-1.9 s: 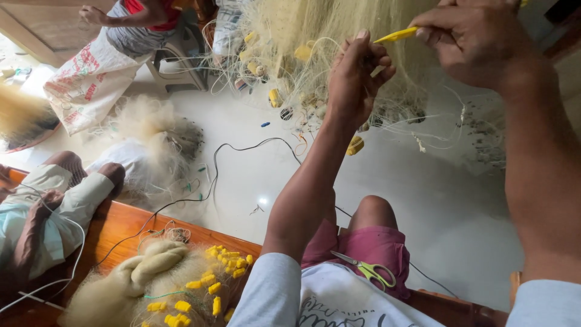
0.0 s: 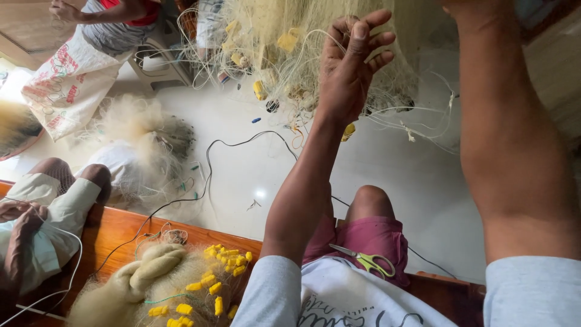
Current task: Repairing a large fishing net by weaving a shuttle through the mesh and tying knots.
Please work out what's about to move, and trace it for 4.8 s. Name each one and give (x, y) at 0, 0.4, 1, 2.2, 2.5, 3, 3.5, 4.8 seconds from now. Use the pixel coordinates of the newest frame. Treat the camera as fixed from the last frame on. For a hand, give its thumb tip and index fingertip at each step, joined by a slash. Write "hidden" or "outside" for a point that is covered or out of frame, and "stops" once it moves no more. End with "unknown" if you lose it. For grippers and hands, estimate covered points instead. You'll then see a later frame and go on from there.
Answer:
yellow netting shuttle: hidden hidden (401, 24) (548, 9) outside outside (447, 12) outside
pale fishing net with floats: (313, 47) (309, 48) (308, 47) (320, 42) (320, 40) (321, 37) (324, 39) (332, 35)
left hand: (357, 35)/(359, 30) (376, 50)/(353, 32) (348, 35)/(355, 33) (383, 42)/(371, 33) (370, 33)/(362, 32) (351, 21)/(358, 24) (372, 31)/(383, 5) (412, 38)/(376, 36)

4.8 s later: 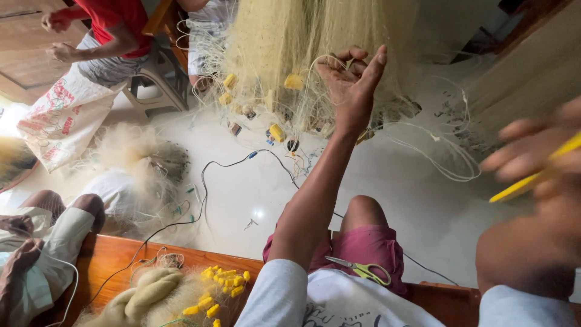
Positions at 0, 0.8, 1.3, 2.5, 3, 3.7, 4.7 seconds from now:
yellow netting shuttle: (537, 174) (376, 44) (475, 47) (407, 181) (429, 143) (396, 164) (370, 36)
pale fishing net with floats: (309, 59) (306, 64) (303, 65) (297, 71) (292, 72) (290, 71) (285, 71)
left hand: (380, 58)/(349, 58) (335, 49)/(344, 49) (331, 56)/(342, 37) (332, 69)/(345, 45) (325, 57)/(331, 25) (325, 60)/(331, 31) (306, 47)/(296, 64)
right hand: (569, 168)/(539, 177) (381, 51)/(382, 45) (451, 44)/(463, 28) (390, 175)/(380, 160) (406, 139)/(403, 131) (385, 162)/(367, 148) (370, 29)/(368, 27)

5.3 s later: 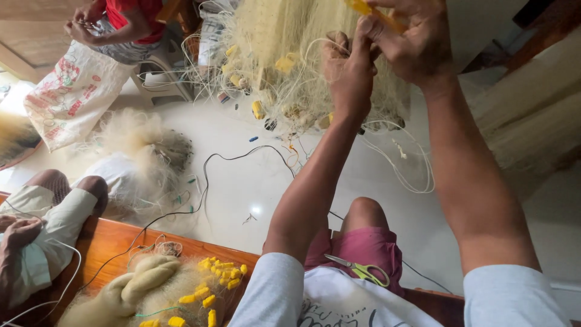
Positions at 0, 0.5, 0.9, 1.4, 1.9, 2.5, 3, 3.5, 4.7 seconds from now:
yellow netting shuttle: (377, 14) (487, 40) (418, 118) (417, 97) (409, 34) (409, 29) (405, 27) (402, 32) (447, 86)
pale fishing net with floats: (309, 55) (319, 58) (325, 59) (321, 59) (309, 56) (305, 55) (304, 57) (309, 58) (324, 57)
left hand: (360, 27)/(349, 49) (376, 40)/(360, 46) (393, 44)/(362, 48) (390, 53)/(371, 49) (363, 36)/(352, 43) (352, 30)/(346, 36) (355, 25)/(350, 35) (369, 33)/(368, 35) (404, 39)/(396, 41)
right hand: (363, 21)/(366, 2) (473, 44)/(492, 37) (408, 120)/(403, 110) (435, 105)/(423, 107) (422, 32)/(426, 24) (410, 25)/(417, 20) (409, 24)/(413, 17) (406, 31)/(412, 11) (423, 92)/(413, 91)

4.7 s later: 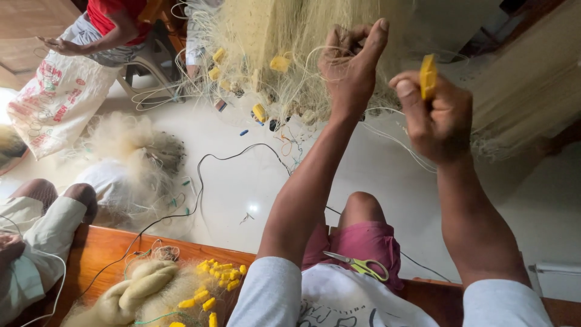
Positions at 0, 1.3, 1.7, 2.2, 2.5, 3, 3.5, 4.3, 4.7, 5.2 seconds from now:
yellow netting shuttle: (428, 78) (372, 77) (363, 67) (359, 70) (370, 76) (373, 79) (374, 74) (342, 59) (364, 57) (375, 42)
green-handled scissors: (358, 264) (358, 264) (358, 266) (458, 199) (490, 97) (445, 57) (446, 51) (411, 228) (362, 285) (371, 285)
pale fishing net with floats: (301, 55) (305, 53) (307, 52) (304, 52) (311, 51) (313, 55) (314, 53) (324, 64) (329, 69) (319, 62)
left hand: (381, 32)/(374, 34) (348, 48)/(368, 38) (338, 34)/(356, 24) (334, 37)/(350, 29) (352, 41)/(367, 34) (355, 45)/(371, 39) (357, 40)/(372, 35) (312, 33)/(328, 22) (321, 25)/(334, 20) (355, 20)/outside
right hand: (403, 86)/(394, 85) (373, 240)/(368, 231) (373, 278)/(365, 263) (463, 215)/(469, 201) (500, 113)/(506, 75) (454, 73)/(454, 37) (453, 68)/(455, 30) (417, 242)/(409, 214) (379, 288)/(371, 283) (390, 64)/(409, 22)

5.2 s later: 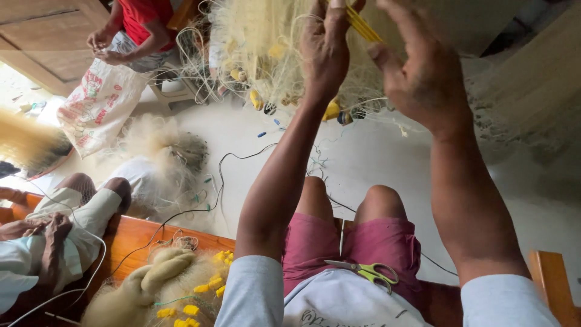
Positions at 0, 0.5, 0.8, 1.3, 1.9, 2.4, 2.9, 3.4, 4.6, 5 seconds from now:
yellow netting shuttle: (363, 27) (552, 155) (413, 201) (509, 157) (563, 191) (552, 198) (544, 203) outside (577, 172) (525, 196)
pale fishing net with floats: (309, 50) (314, 51) (316, 52) (320, 50) (338, 45) (346, 52) (344, 57) (322, 56) (329, 58) (338, 53)
yellow foam float: hidden hidden hidden (422, 128) (567, 119) (543, 136) (538, 150) outside (580, 121) (529, 148)
left hand: (341, 6)/outside (290, 79)/(296, 60) (359, 130)/(352, 102) (422, 199)/(444, 168) (356, 154)/(341, 117) (335, 182)/(322, 166) (322, 190)/(309, 173) (386, 186)/(364, 174) (318, 181)/(329, 184) (225, 186)/(240, 179)
right hand: (369, 44)/(384, 0) (501, 152)/(496, 137) (401, 203)/(371, 208) (492, 146)/(485, 108) (540, 168)/(552, 156) (526, 176)/(534, 170) (523, 185)/(529, 181) outside (564, 152)/(546, 158) (506, 177)/(514, 171)

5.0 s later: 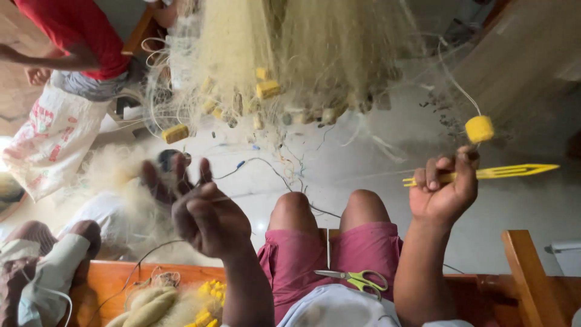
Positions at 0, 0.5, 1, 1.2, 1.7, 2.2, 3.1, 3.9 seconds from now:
yellow netting shuttle: (483, 174) (448, 180) (419, 132) (393, 128) (462, 144) (497, 168) (467, 175) (446, 178)
pale fishing net with floats: (290, 59) (276, 48) (254, 59) (258, 59) (279, 62) (288, 63) (287, 67) (283, 71)
yellow foam float: (478, 129) (437, 134) (401, 100) (379, 101) (457, 132) (492, 152) (456, 159) (436, 164)
left hand: (192, 207)/(208, 198) (363, 190)/(377, 161) (306, 110)/(323, 107) (297, 117)/(314, 118) (300, 125)/(315, 126) (353, 121)/(361, 112) (325, 115)/(331, 113) (327, 127)/(331, 127)
right hand: (463, 158)/(469, 152) (426, 167)/(430, 160) (403, 128)/(401, 127) (398, 115)/(377, 124) (437, 127)/(445, 124) (477, 154)/(480, 142) (443, 160)/(447, 151) (423, 164)/(427, 156)

